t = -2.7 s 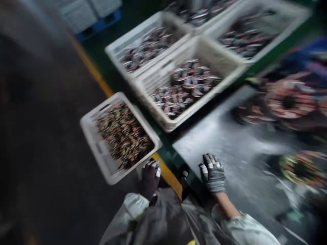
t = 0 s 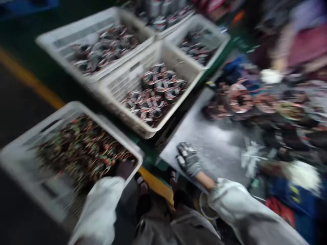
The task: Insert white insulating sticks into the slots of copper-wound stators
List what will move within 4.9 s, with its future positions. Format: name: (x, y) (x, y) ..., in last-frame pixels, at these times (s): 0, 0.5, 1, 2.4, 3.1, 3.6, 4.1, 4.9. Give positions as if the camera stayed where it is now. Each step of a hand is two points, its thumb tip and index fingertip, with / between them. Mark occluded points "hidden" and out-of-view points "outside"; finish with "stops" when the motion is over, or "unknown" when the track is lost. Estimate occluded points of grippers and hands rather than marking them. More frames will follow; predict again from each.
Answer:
small copper-wound stator ring: hidden outside (300, 104) (210, 141) (219, 143) stops
small copper-wound stator ring: hidden outside (294, 109) (247, 164) (241, 171) stops
small copper-wound stator ring: hidden outside (276, 113) (244, 140) stops
green and black marker: hidden (252, 176) (252, 176) (252, 176) (265, 178) (272, 192) (252, 181) (273, 153)
left hand: (137, 165)/(139, 165) (273, 137)/(272, 131) (282, 117)/(278, 112) (216, 149)/(208, 144) (248, 175)/(247, 166) (259, 203)/(238, 193) (211, 147)/(201, 147) (195, 137)/(185, 135)
right hand: (179, 157)/(177, 147) (199, 161)/(197, 150) (227, 155)/(228, 145) (234, 172)/(233, 168) (265, 180)/(261, 184) (292, 188)/(275, 195) (251, 178)/(240, 175) (275, 152)/(261, 150)

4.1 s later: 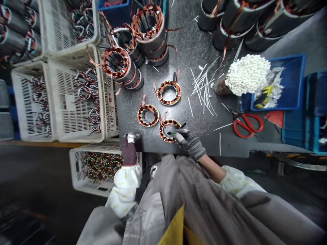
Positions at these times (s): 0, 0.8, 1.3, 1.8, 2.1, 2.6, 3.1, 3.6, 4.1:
green and black marker: (179, 134) (178, 98) (176, 95) (155, 107) (150, 113) (149, 117) (159, 113) (174, 137) (205, 116)
left hand: (130, 134)/(132, 135) (134, 123)/(130, 125) (135, 127)/(130, 125) (134, 128)/(131, 127) (134, 126)/(131, 126) (135, 124)/(132, 125) (143, 131)/(141, 127) (163, 140)/(170, 142) (170, 128)/(156, 116)
right hand: (174, 134)/(174, 133) (179, 97)/(177, 98) (168, 93)/(169, 95) (151, 108)/(150, 110) (150, 117)/(150, 114) (148, 121)/(148, 118) (161, 110)/(165, 113) (177, 132)/(173, 134) (189, 142)/(181, 133)

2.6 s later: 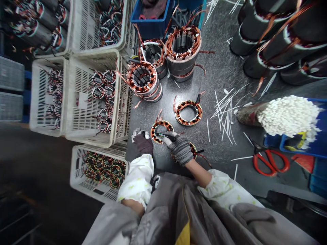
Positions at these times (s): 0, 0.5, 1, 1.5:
green and black marker: (167, 137) (185, 143) (201, 179) (230, 148)
left hand: (145, 135)/(142, 135) (155, 147)/(153, 141) (182, 169)/(185, 169) (186, 150)/(171, 133)
right hand: (163, 138)/(162, 135) (184, 135)/(186, 137) (200, 166)/(192, 163) (205, 170)/(197, 158)

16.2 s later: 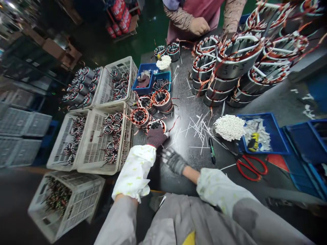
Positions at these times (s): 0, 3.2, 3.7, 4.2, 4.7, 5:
green and black marker: (212, 150) hidden hidden hidden (198, 158) (198, 156)
cup of white insulating sticks: (227, 128) (317, 96) (323, 97) stops
loose white insulating sticks: (199, 129) (227, 137) (222, 133) (222, 137) stops
tall copper-wound stator with white insulation: (157, 130) (155, 133) (155, 133) (155, 133) (157, 137) (160, 138)
left hand: (169, 134)/(160, 131) (227, 136)/(234, 130) (222, 139)/(219, 129) (152, 145)/(147, 137) (159, 145)/(158, 142) (164, 147)/(161, 142)
right hand: (167, 162)/(163, 156) (284, 98)/(290, 105) (232, 158)/(229, 155) (217, 156)/(212, 150) (190, 159)/(187, 154) (190, 159)/(188, 155)

